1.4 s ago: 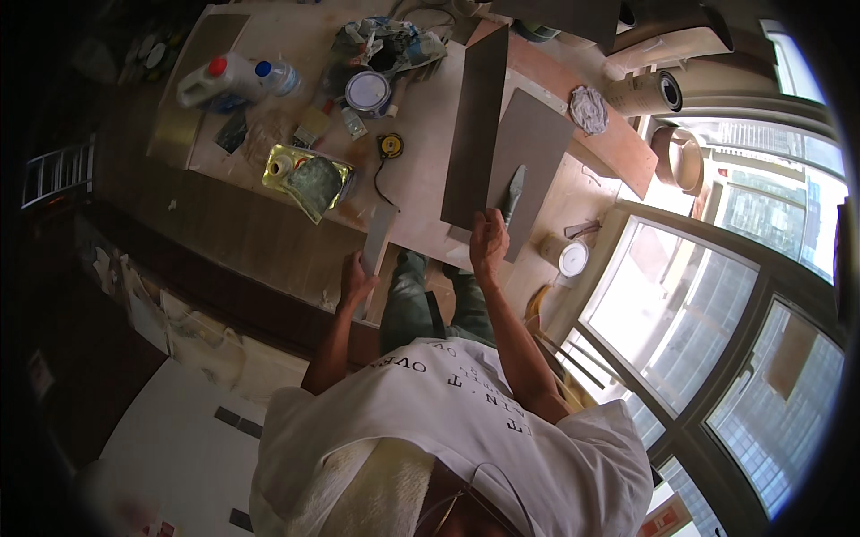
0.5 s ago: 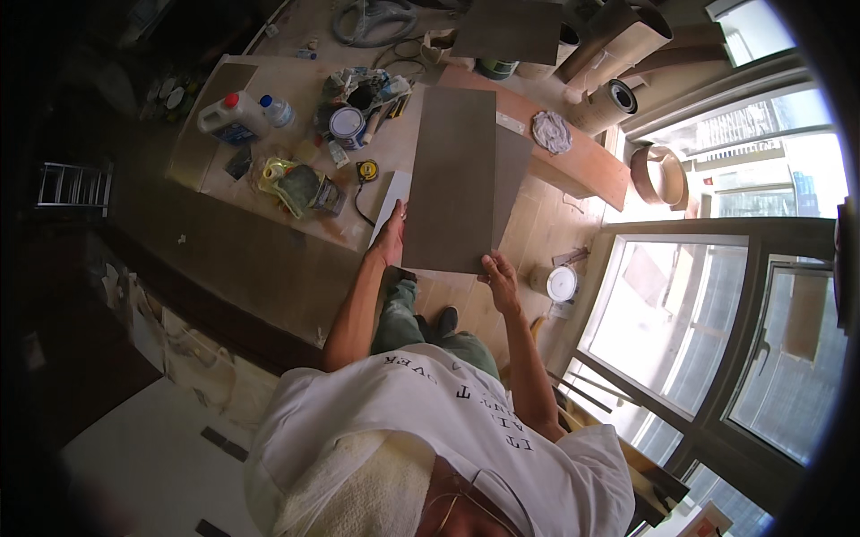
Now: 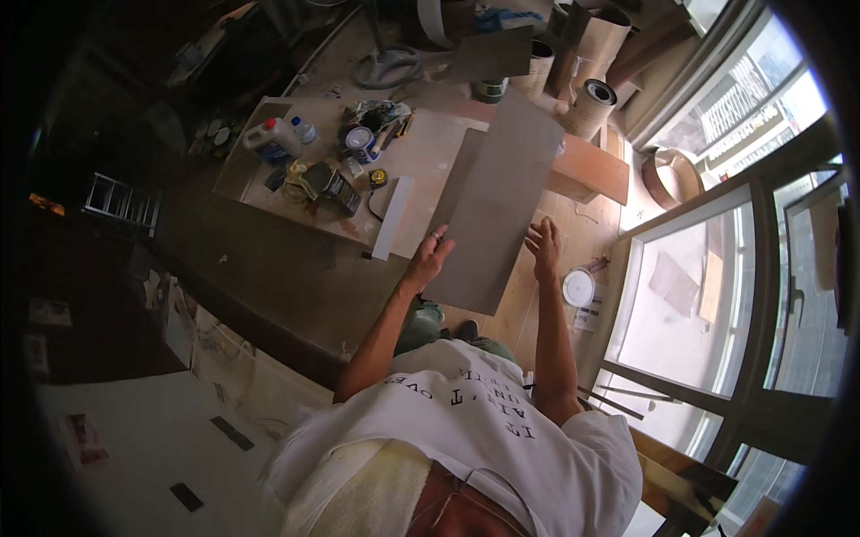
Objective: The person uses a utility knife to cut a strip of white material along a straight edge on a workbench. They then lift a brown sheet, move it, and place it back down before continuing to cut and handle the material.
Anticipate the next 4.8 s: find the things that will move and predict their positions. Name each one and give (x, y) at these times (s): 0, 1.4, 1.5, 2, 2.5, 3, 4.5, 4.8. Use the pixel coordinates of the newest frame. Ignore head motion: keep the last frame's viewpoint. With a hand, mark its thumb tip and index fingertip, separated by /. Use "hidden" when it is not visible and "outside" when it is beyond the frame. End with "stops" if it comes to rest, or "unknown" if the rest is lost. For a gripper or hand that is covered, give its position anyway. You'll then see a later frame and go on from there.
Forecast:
brown wood-grain laminate sheet: (494, 201) (370, 197) (362, 200) (297, 212) (288, 206) (264, 230) (220, 269) (215, 275)
left hand: (451, 242)/(447, 227) (308, 241)/(295, 217) (299, 238)/(287, 216) (254, 218)/(262, 204) (227, 239)/(243, 228) (223, 261)/(237, 248) (199, 301)/(204, 291) (197, 312)/(200, 303)
right hand: (544, 221)/(541, 219) (404, 195)/(402, 175) (398, 200)/(397, 179) (389, 172)/(390, 145) (402, 227)/(397, 214) (369, 220)/(367, 208) outside outside

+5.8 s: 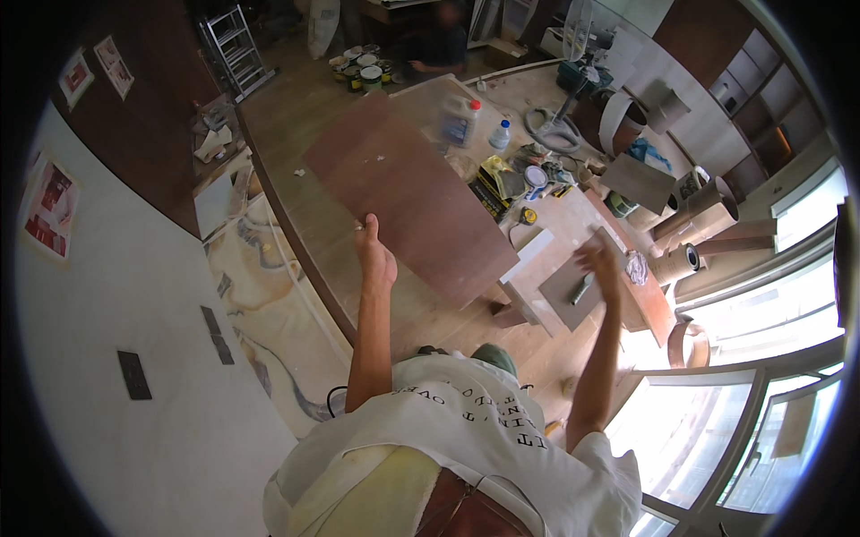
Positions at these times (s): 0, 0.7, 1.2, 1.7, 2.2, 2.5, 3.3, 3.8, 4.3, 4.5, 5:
brown wood-grain laminate sheet: (410, 196) (408, 194) (354, 166) (329, 147) (297, 138) (295, 138) (292, 139) (290, 137) (282, 130) (281, 123) (263, 103)
left hand: (370, 214)/(365, 208) (373, 212)/(368, 207) (327, 177)/(323, 177) (311, 163)/(308, 171) (259, 152)/(261, 150) (254, 154)/(259, 149) (254, 157)/(258, 153) (252, 156)/(257, 155) (249, 148)/(255, 148) (246, 142)/(252, 140) (234, 115)/(237, 115)
right hand: (589, 245)/(590, 228) (512, 274)/(511, 264) (458, 218)/(457, 217) (432, 192)/(430, 189) (399, 148)/(400, 150) (381, 140)/(380, 138) (370, 129)/(369, 130) (371, 124)/(372, 135) (361, 123)/(362, 128) (354, 112)/(354, 121) (335, 76)/(336, 81)

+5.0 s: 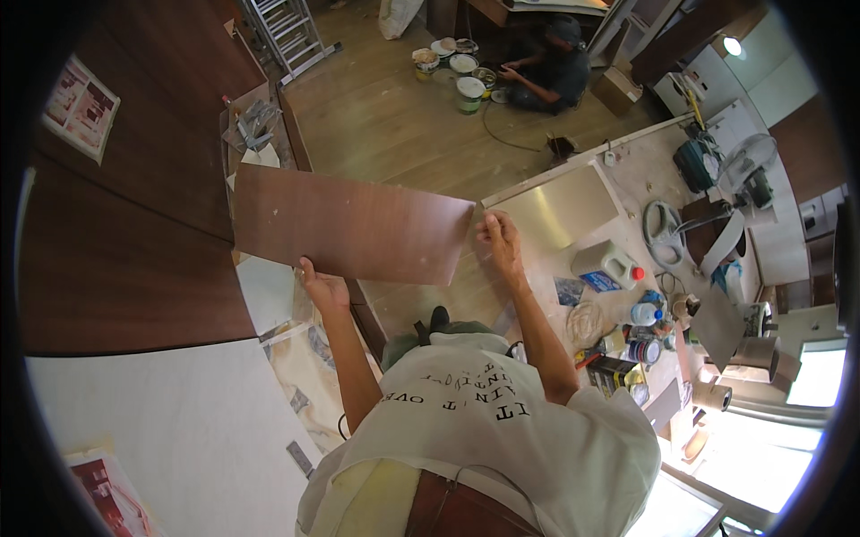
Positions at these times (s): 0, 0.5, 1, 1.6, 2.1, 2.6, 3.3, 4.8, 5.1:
brown wood-grain laminate sheet: (352, 228) (364, 145) (383, 75) (441, 122) (474, 251) (507, 378) (565, 453) (658, 518) (655, 512)
left hand: (303, 257)/(305, 244) (334, 163)/(331, 161) (353, 83)/(356, 85) (422, 118)/(435, 121) (460, 216)/(463, 220) (503, 345)/(508, 340) (564, 421)/(562, 421) (641, 495)/(641, 495) (656, 496)/(655, 496)
right hand: (490, 218)/(485, 216) (479, 154)/(484, 150) (441, 80)/(450, 75) (496, 108)/(509, 101) (518, 292)/(536, 297) (484, 468)/(494, 474) outside outside outside

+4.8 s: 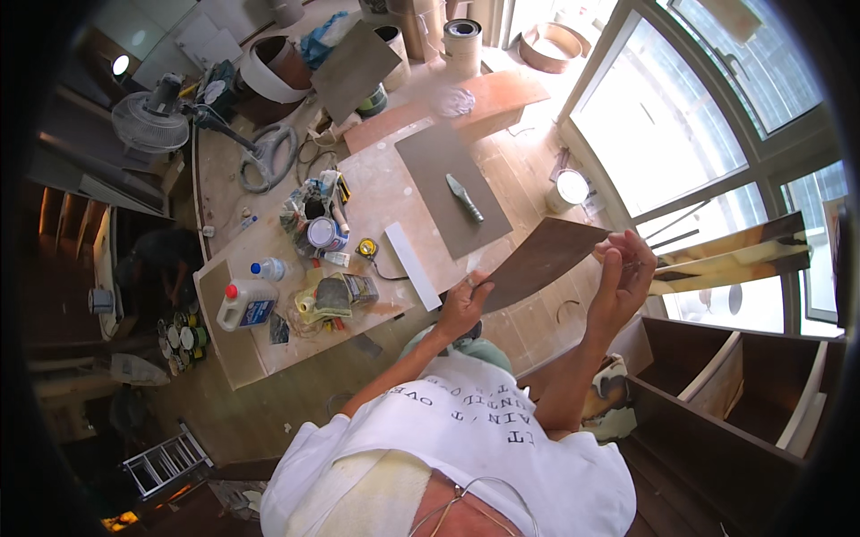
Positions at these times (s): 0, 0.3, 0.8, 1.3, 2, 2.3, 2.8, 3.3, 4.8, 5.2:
brown wood-grain laminate sheet: (537, 262) (553, 230) (419, 180) (409, 298) (429, 329) (416, 337) (424, 336) (423, 333) (453, 193) (442, 216)
utility knife: (464, 197) (464, 197) (464, 197) (464, 197) (463, 198) (438, 198) (367, 218) stops
grey-brown rectangular sheet: (451, 189) (451, 189) (451, 189) (451, 189) (451, 189) (451, 189) (451, 189) (444, 195) (434, 173) (434, 173)
left hand: (488, 283)/(490, 280) (510, 236)/(513, 234) (425, 195)/(429, 204) (416, 312)/(412, 319) (417, 344)/(415, 345) (410, 359)/(410, 362) (408, 353)/(407, 356) (403, 334)/(400, 337) (488, 136)/(479, 141) (465, 172)/(456, 167)
right hand: (610, 250)/(625, 235) (634, 207)/(643, 197) (559, 193)/(561, 189) (490, 231)/(486, 226) (475, 227)/(484, 216) (447, 230)/(455, 225) (426, 221)/(431, 212) (488, 224)/(497, 224) (535, 150)/(532, 157) (500, 193)/(502, 200)

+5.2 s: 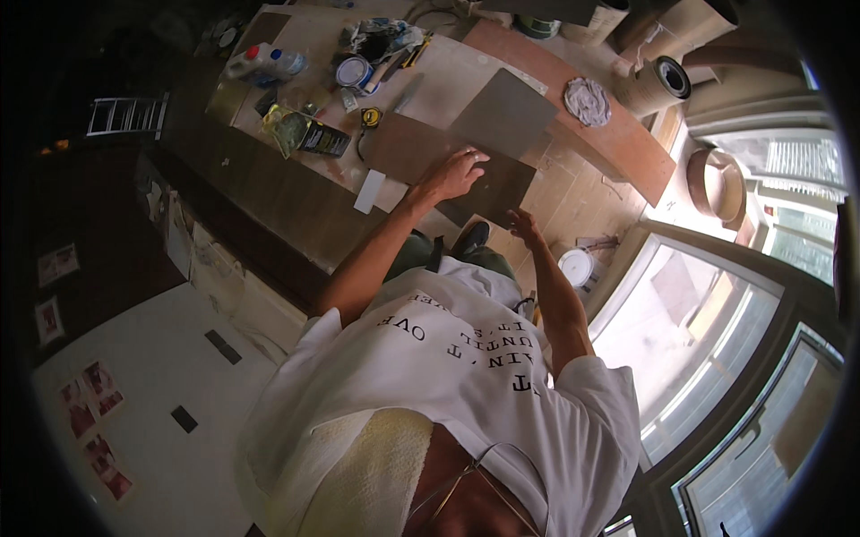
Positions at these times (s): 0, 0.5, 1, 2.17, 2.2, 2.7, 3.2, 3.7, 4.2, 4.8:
brown wood-grain laminate sheet: (447, 166) (437, 168) (437, 168) (442, 180) (443, 182) (367, 204) (228, 253) (224, 232) (162, 203) (130, 192)
narrow white strip: (370, 189) (370, 189) (369, 181) hidden hidden (398, 145) (398, 145) (398, 145) hidden hidden
left hand: (481, 171)/(485, 158) (402, 235)/(404, 226) (365, 180)/(357, 174) (356, 187)/(359, 183) (354, 189)/(359, 185) (261, 255)/(278, 232) (234, 322)/(243, 313) (245, 286)/(253, 277) (181, 243)/(188, 236) (163, 203)/(173, 196)
right hand: (508, 210)/(506, 214) (523, 227)/(536, 226) (504, 220)/(518, 216) (532, 211)/(534, 212) (534, 213)/(535, 215) (490, 209)/(481, 200) (239, 244)/(250, 231) (225, 224)/(233, 213) (159, 201)/(163, 193) (128, 181)/(135, 175)

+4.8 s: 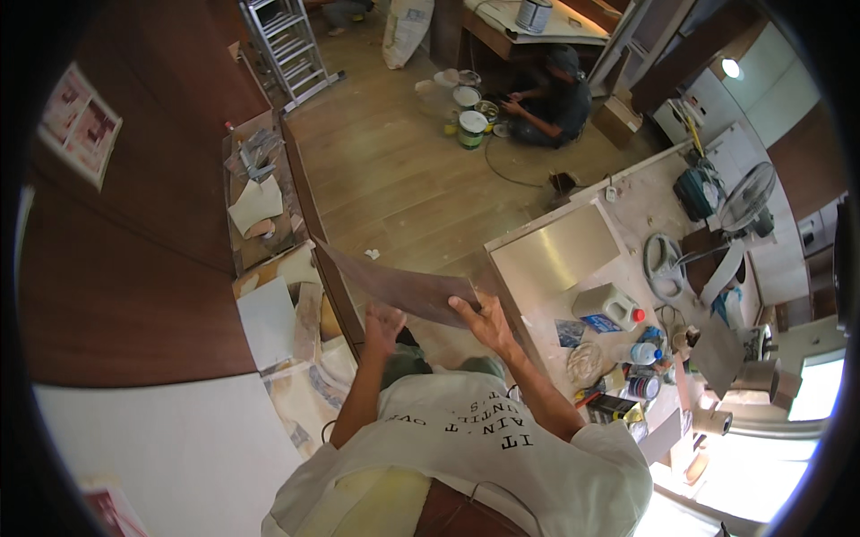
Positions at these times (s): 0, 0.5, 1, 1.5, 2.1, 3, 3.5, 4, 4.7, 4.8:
brown wood-grain laminate sheet: (400, 286) (332, 185) (301, 70) (386, 33) (440, 36) (484, 38) (484, 36) (474, 30) (482, 31) (482, 30)
left hand: (370, 303)/(382, 300) (290, 198)/(298, 192) (279, 97)/(281, 96) (368, 47)/(371, 46) (387, 44)/(392, 52) (421, 32)/(423, 38) (428, 44)/(429, 50) (466, 40)/(468, 44) (474, 38)/(475, 40) (474, 38)/(474, 40)
right hand: (455, 299)/(456, 289) (402, 219)/(408, 223) (348, 65)/(355, 52) (410, 35)/(415, 37) (451, 39)/(458, 41) (490, 40)/(495, 41) (490, 38)/(494, 38) (482, 30)/(484, 27) (484, 23)/(488, 19) (484, 23)/(489, 19)

